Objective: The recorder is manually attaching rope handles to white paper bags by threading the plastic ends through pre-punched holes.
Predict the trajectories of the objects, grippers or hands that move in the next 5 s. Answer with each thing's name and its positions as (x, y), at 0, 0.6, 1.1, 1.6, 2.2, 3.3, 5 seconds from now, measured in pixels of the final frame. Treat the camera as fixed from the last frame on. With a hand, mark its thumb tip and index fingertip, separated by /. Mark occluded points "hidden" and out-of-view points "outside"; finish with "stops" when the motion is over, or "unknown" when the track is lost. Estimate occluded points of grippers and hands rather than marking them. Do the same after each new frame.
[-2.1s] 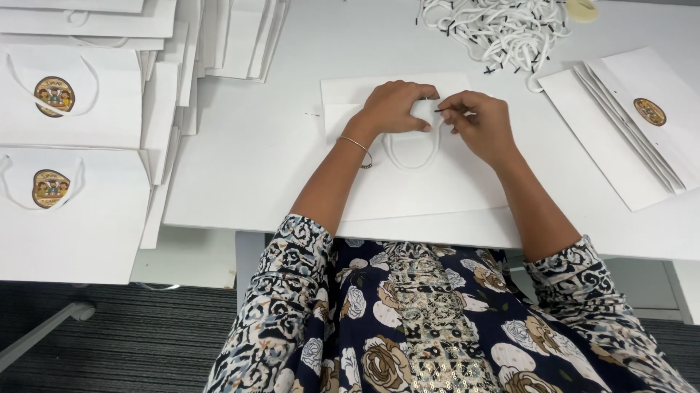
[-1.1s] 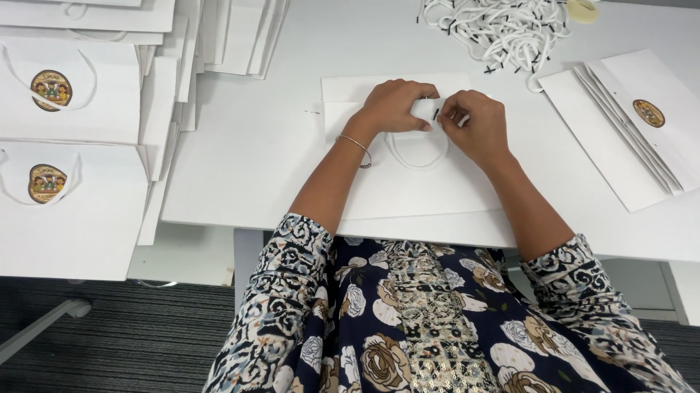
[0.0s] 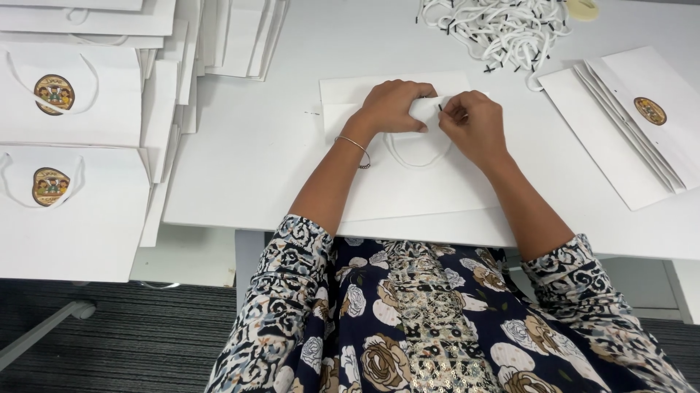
white paper bag: (407, 151) (407, 148) (410, 149) (410, 144) (410, 145) (408, 140) (357, 18)
white rope handle: (418, 165) (420, 166) (417, 164) (414, 164) (414, 167) (433, 136) (380, 41)
left hand: (420, 133)/(431, 105) (421, 125)/(435, 100) (419, 129)/(429, 111) (419, 134)/(424, 127) (421, 126)/(425, 122) (408, 105)/(421, 105) (349, 17)/(330, 6)
right hand: (442, 116)/(449, 113) (451, 110)/(453, 106) (442, 119)/(457, 107) (442, 129)/(439, 118) (434, 138)/(451, 120) (466, 94)/(473, 104) (488, 83)/(476, 72)

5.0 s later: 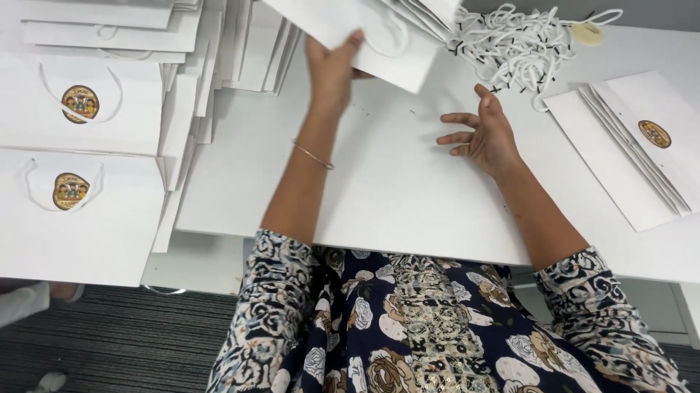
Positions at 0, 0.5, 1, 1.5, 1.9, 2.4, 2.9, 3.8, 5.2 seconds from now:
white paper bag with logo: (634, 147) (634, 147) (634, 147) (634, 147) (637, 143) (647, 110) (422, 159) (427, 161) (421, 165)
white rope handle: hidden hidden hidden hidden hidden hidden (537, 96) (535, 98) (432, 118)
right hand: (492, 94)/(482, 84) (494, 101)/(486, 93) (491, 97)/(484, 88) (584, 84)/(584, 80) (631, 134)/(639, 127) (693, 114)/outside (428, 179)/(423, 157) (541, 113)/(540, 108) (400, 143)/(397, 139)

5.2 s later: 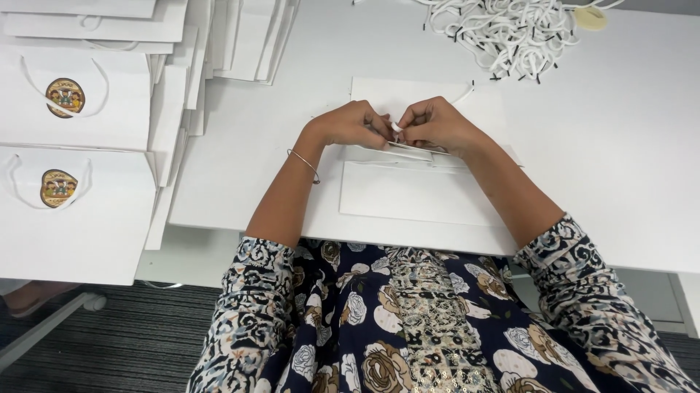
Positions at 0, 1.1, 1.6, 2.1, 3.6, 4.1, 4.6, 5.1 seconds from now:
white rope handle: (437, 109) (435, 117) (432, 117) (431, 120) (454, 124) (463, 128) (467, 132) (467, 141)
left hand: (381, 148)/(391, 142) (392, 134)/(379, 145) (388, 131)/(373, 145) (390, 134)/(368, 144) (380, 159)/(384, 149) (416, 176)/(453, 155) (430, 167)/(437, 169) (436, 162)/(436, 162)
right hand: (402, 136)/(400, 131) (405, 150)/(402, 126) (401, 144)/(398, 139) (396, 132)/(390, 124) (472, 110)/(470, 78) (468, 104)/(460, 83) (462, 113)/(460, 107) (466, 120)/(464, 117)

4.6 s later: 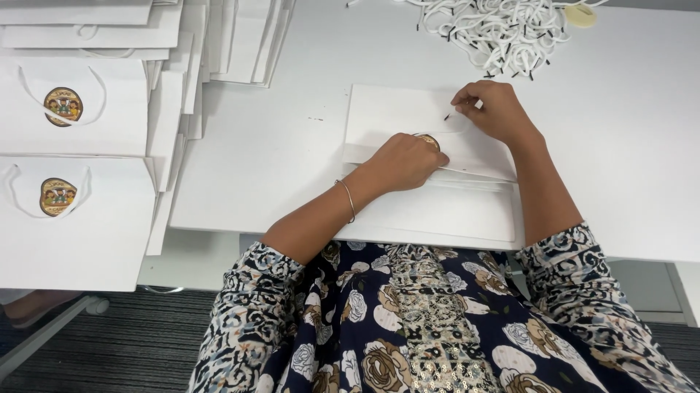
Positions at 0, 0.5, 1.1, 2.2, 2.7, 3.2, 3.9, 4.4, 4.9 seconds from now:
white paper bag with logo: (429, 165) (427, 165) (419, 165) stops
white rope handle: (464, 127) (465, 135) (470, 132) (456, 135) (459, 134) (450, 128) (468, 113) hidden hidden
left hand: (429, 163)/(435, 165) (434, 158)/(434, 158) (422, 147)/(435, 143) (429, 144)/(434, 141) (421, 141)/(428, 142) (426, 141)/(428, 142) (428, 140)/(429, 140) (429, 144)/(429, 143) (428, 145)/(422, 150)
right hand: (459, 109)/(457, 103) (463, 115)/(460, 112) (463, 140)/(452, 140) (464, 146)/(443, 136) (449, 152)/(440, 146) (451, 128)/(438, 131) (468, 92)/(462, 116) (451, 190)/(432, 133) (462, 170)/(446, 149)

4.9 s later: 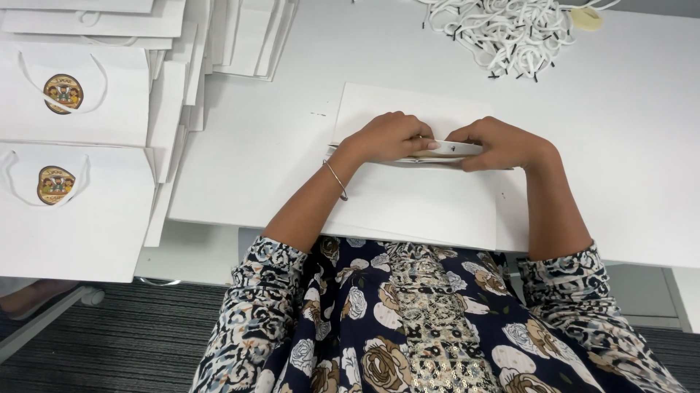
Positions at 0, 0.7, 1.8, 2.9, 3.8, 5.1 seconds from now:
white paper bag with logo: (416, 164) (425, 169) (433, 158) (435, 159) (437, 158) (424, 165)
white rope handle: hidden hidden (490, 67) (570, 107) (520, 100) (472, 224)
white rope handle: hidden hidden hidden (539, 123) hidden (523, 111)
left hand: (432, 144)/(424, 149) (402, 148)/(388, 140) (388, 144)/(397, 131) (391, 148)/(400, 133) (392, 149)/(400, 134) (382, 134)/(392, 126)
right hand: (464, 170)/(448, 149) (464, 146)/(458, 142) (472, 73)/(478, 62) (574, 104)/(576, 96) (498, 99)/(497, 91) (508, 167)/(508, 177)

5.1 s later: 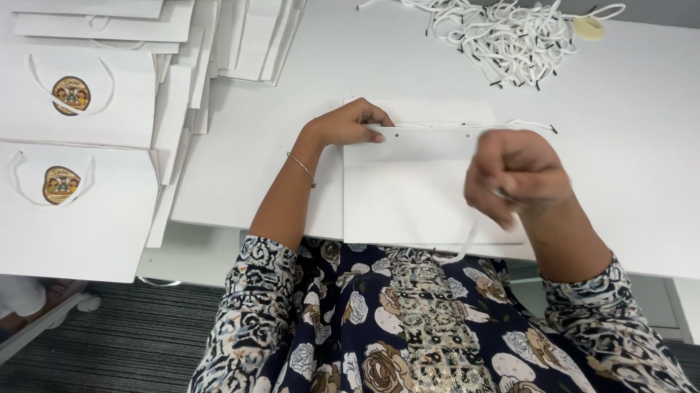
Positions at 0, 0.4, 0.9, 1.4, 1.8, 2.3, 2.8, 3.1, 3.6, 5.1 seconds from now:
white paper bag with logo: (424, 172) (422, 173) (423, 171) (423, 172) (425, 158) (435, 122) (433, 122) (432, 123) (427, 127) (476, 140)
white rope handle: (470, 235) (426, 197) (423, 202) (422, 203) (422, 192) (427, 186) (427, 185) (427, 186) (413, 185) (442, 230)
left hand: (384, 142)/(393, 134) (385, 148)/(392, 136) (385, 145)/(391, 137) (393, 126)/(390, 134) (390, 143)/(392, 124) (384, 123)/(401, 123) (386, 125)/(401, 125) (383, 126)/(400, 126) (381, 121)/(393, 120) (463, 148)/(453, 151)
right hand: (507, 179)/(507, 189) (407, 142)/(411, 139) (399, 146)/(404, 147) (396, 142)/(402, 132) (401, 128)/(404, 116) (404, 124)/(410, 110) (408, 122)/(408, 114) (413, 119)/(418, 112) (422, 116)/(428, 111) (430, 179)/(422, 176)

